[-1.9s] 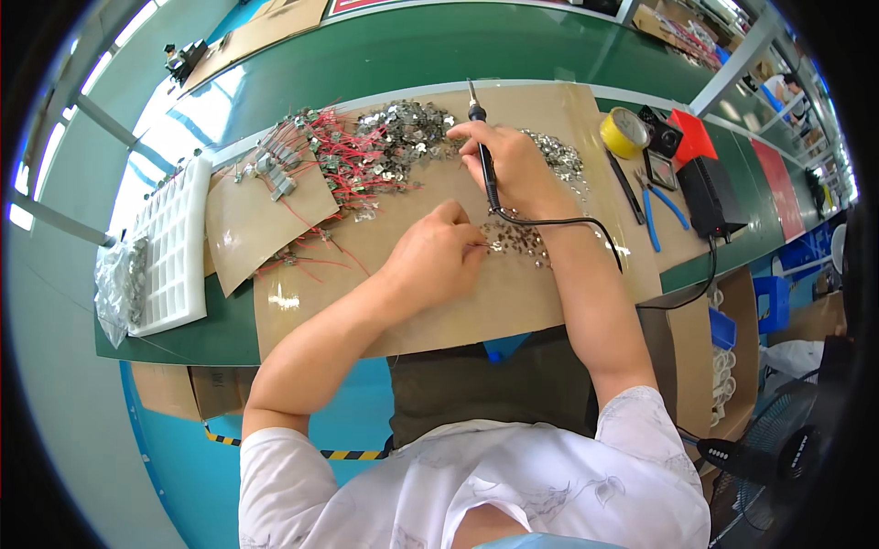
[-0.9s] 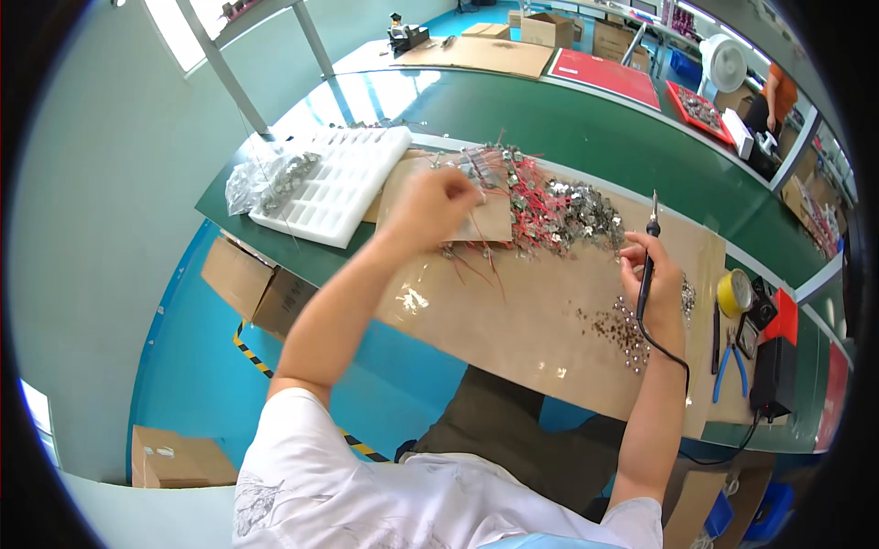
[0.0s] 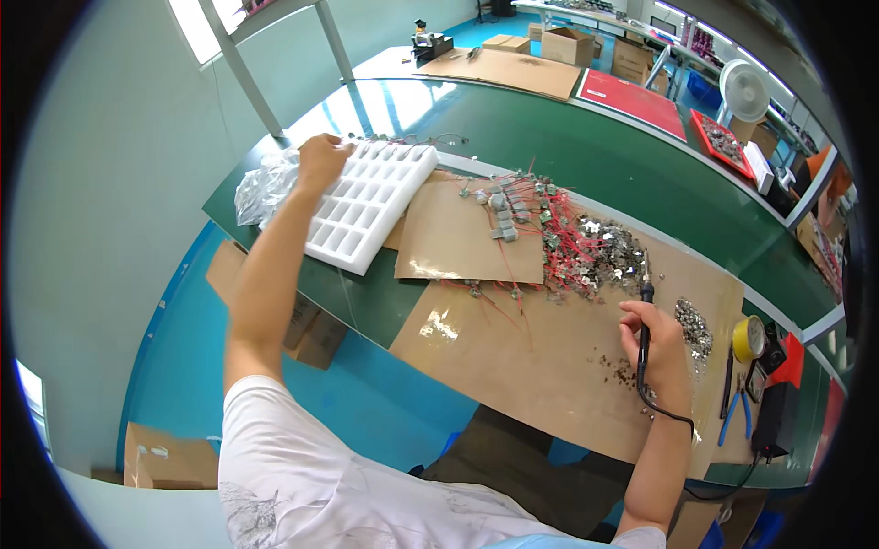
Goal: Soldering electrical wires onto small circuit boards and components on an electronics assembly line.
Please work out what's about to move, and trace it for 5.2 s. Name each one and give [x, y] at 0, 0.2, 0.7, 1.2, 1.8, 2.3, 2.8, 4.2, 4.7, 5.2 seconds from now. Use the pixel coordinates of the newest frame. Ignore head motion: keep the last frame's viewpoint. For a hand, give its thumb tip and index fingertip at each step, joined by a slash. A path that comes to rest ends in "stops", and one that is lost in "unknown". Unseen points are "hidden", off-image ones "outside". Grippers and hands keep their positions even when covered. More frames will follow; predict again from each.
black soldering iron: [646, 324] [641, 326] [644, 325] [648, 325] [649, 326] [645, 332] [634, 333] [632, 338] [617, 346] [618, 353]
clear plastic bag of parts: [266, 189] [289, 186] [284, 170] [231, 146] [229, 153] [252, 167] [243, 171] stops
left hand: [348, 143]/[334, 145] [288, 165]/[269, 173] [271, 159]/[263, 164] [217, 123]/[220, 130] [225, 134]/[229, 145] [253, 161]/[254, 177] [435, 195]/[427, 190] [530, 257]/[536, 247] [550, 354]/[557, 332] [600, 284]/[592, 283]
right hand: [628, 327]/[627, 304] [624, 329]/[623, 307] [627, 328]/[626, 307] [632, 327]/[630, 305] [634, 327]/[632, 307] [631, 329]/[628, 309] [623, 334]/[619, 315] [623, 343]/[621, 324] [610, 352]/[605, 334] [610, 361]/[605, 340]

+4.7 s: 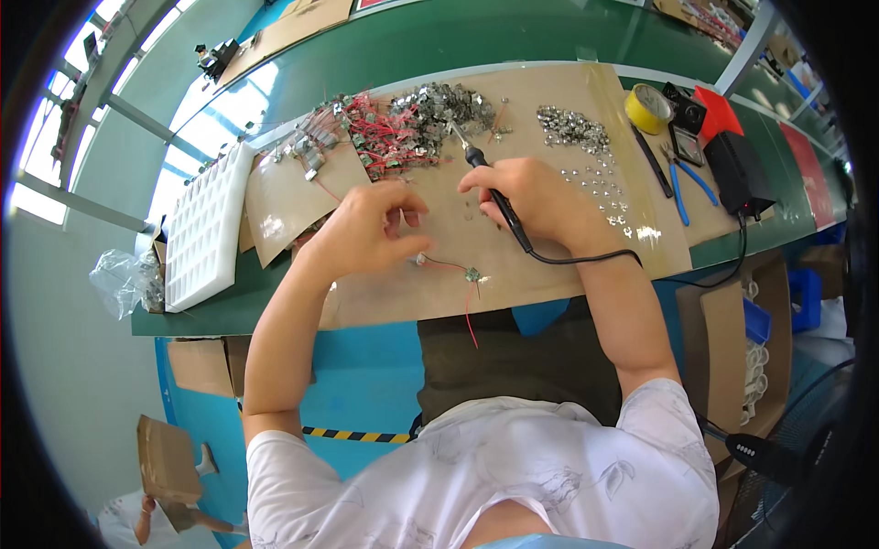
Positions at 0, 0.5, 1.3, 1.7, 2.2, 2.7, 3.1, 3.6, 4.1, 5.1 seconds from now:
black soldering iron: [494, 191] [498, 196] [560, 220] [560, 243] [565, 244] [549, 242] [544, 248] [551, 239] [536, 255] [507, 285]
thin solder wire: hidden [436, 152] [457, 175] [465, 198] [468, 204] [471, 210] [470, 211] [474, 205] [476, 211] hidden
left hand: [424, 240]/[419, 216] [432, 146]/[423, 150] [453, 176]/[447, 177] [452, 192]/[447, 192] [463, 204]/[460, 201] [457, 207]/[451, 205] [455, 210]/[446, 209] [459, 203]/[453, 202] [459, 207]/[455, 207] [435, 180]/[453, 183]
right hand: [493, 200]/[472, 186] [497, 208]/[475, 193] [543, 224]/[544, 191] [550, 232]/[543, 219] [556, 231]/[545, 223] [536, 230]/[531, 223] [530, 234]/[527, 227] [540, 228]/[533, 221] unknown

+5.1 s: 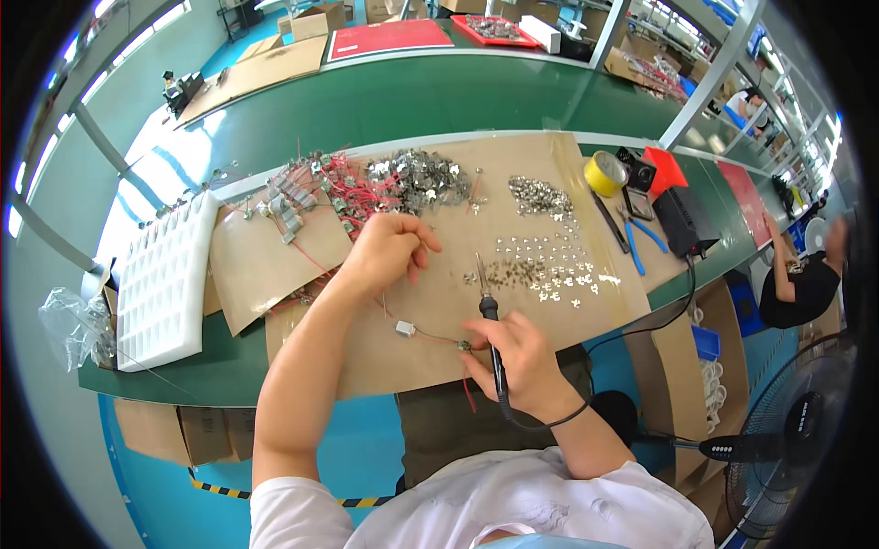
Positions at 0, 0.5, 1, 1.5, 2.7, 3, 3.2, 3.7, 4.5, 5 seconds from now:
black soldering iron: [494, 346] [501, 312] [508, 304] [542, 284] [499, 276] [528, 283] [535, 310] [530, 306] [530, 307] [529, 314]
small motor wired to a circuit board: [439, 339] [435, 316] [438, 312] [452, 310] [451, 292] [453, 291] [454, 292] [455, 291] [454, 290] hidden
left hand: [415, 247]/[433, 250] [460, 312]/[464, 289] [455, 306]/[457, 300] [452, 293]/[446, 287] [447, 275]/[445, 274] [448, 276]/[445, 274] [449, 275]/[443, 272] [451, 275]/[444, 272] [450, 273]/[444, 274] [440, 275]/[434, 275]
right hand: [470, 356]/[472, 328] [472, 317]/[476, 282] [483, 304]/[482, 271] [527, 291]/[526, 262] [483, 276]/[473, 252] [512, 292]/[516, 258] [525, 303]/[520, 286] [521, 298]/[515, 287] [519, 297]/[513, 287] [509, 300]/[509, 285]

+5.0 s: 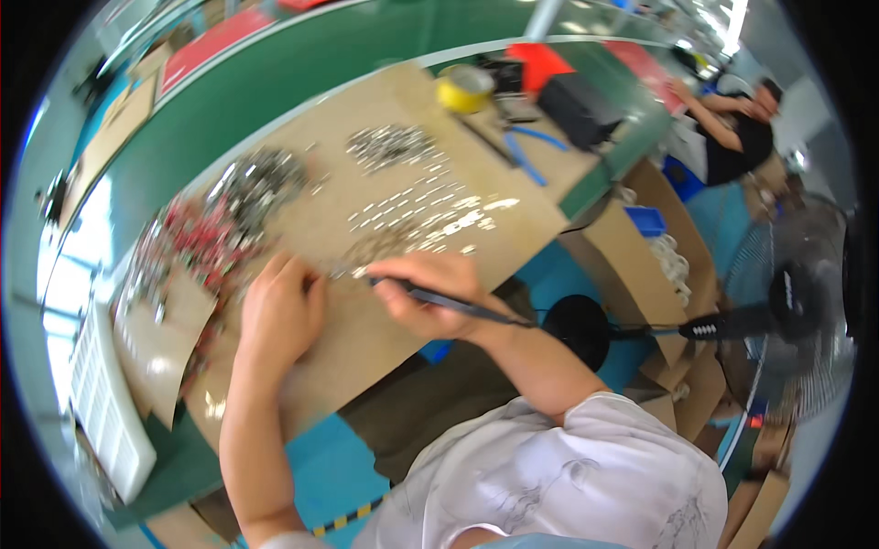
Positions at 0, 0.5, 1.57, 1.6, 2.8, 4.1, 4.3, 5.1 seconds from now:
black soldering iron: [418, 292] [415, 284] [467, 234] [469, 233] [469, 247] [479, 270] stops
left hand: [317, 278]/[312, 280] [315, 280]/[309, 281] [331, 267]/[326, 268] [332, 263]/[326, 265] [351, 266]/[347, 265] [369, 271]/[362, 272] [370, 270]/[363, 271] [348, 266]/[342, 260]
right hand: [389, 284]/[380, 269] [381, 282]/[379, 258] [428, 238]/[413, 221] [435, 237]/[421, 219] [458, 263]/[447, 221] [464, 255]/[451, 255] stops

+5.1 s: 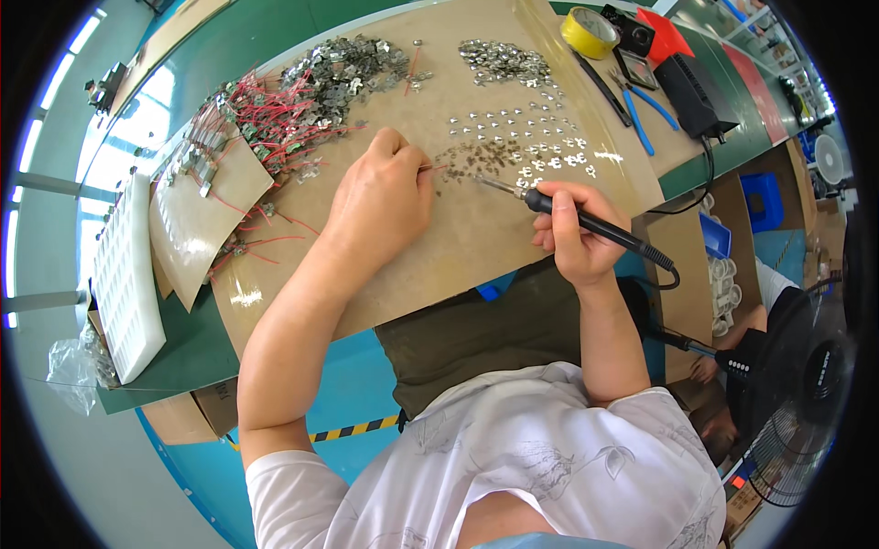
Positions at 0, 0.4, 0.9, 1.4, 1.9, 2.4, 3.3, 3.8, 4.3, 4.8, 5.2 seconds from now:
black soldering iron: [570, 214] [567, 213] [565, 214] [563, 214] [564, 216] [570, 212] [415, 75] [443, 91] [442, 101] [468, 72] [501, 65]
small motor wired to a circuit board: [429, 167] [429, 168] [447, 180] [454, 179] [452, 180] hidden hidden hidden hidden [377, 187] [351, 186]
left hand: [424, 174]/[418, 167] [427, 174]/[421, 164] [446, 188]/[439, 184] [451, 186]/[444, 182] [452, 184]/[445, 178] [453, 185]/[444, 183] [467, 187]/[455, 182] [458, 189]/[450, 182] [455, 193]/[446, 187] [381, 206]/[347, 207] [345, 187]/[330, 191]
right hand: [558, 193]/[542, 186] [554, 193]/[539, 186] [551, 192]/[538, 186] [545, 194]/[537, 190] [545, 196]/[537, 192] [564, 191]/[546, 182] [404, 84]/[384, 63] [434, 108]/[406, 87] [433, 115]/[407, 92] [440, 87]/[426, 51] [462, 79]/[456, 45]

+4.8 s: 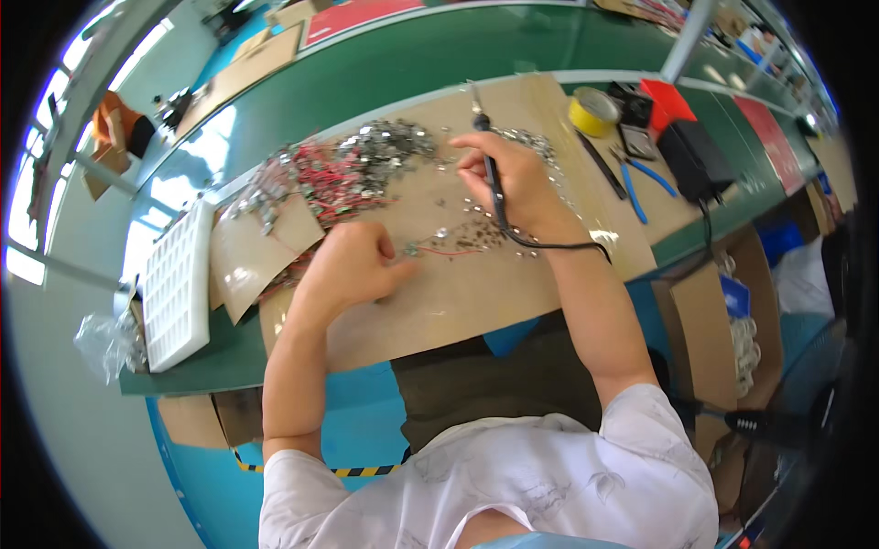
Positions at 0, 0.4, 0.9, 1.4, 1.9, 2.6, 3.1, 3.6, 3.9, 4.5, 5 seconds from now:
black soldering iron: [489, 162] [516, 156] [510, 160] [501, 174] [478, 210] [470, 216] [467, 212] [476, 192] [477, 193] [464, 224] [521, 220]
small motor wired to a circuit board: [412, 250] [392, 247] [138, 267] [142, 280] hidden hidden hidden hidden hidden hidden hidden
small motor wired to a circuit board: hidden hidden hidden hidden hidden [258, 203] [237, 178] [411, 321] [405, 286] [383, 288] [383, 288]
left hand: [414, 265]/[387, 263] [387, 247]/[374, 248] [133, 252]/[134, 262] [131, 271]/[133, 284] [203, 219]/[202, 219] [256, 205]/[259, 196] [227, 183]/[234, 167] [388, 331]/[400, 335] [390, 323]/[403, 315] [370, 282]/[361, 269] [411, 187]/[408, 189]
right hand: [467, 173]/[457, 143] [486, 166]/[480, 139] [483, 173]/[476, 146] [478, 188]/[465, 163] [469, 219]/[449, 204] [473, 225]/[448, 213] [474, 222]/[451, 207] [470, 209]/[447, 185] [469, 209]/[446, 188] [468, 237]/[441, 224] [500, 235]/[489, 200]

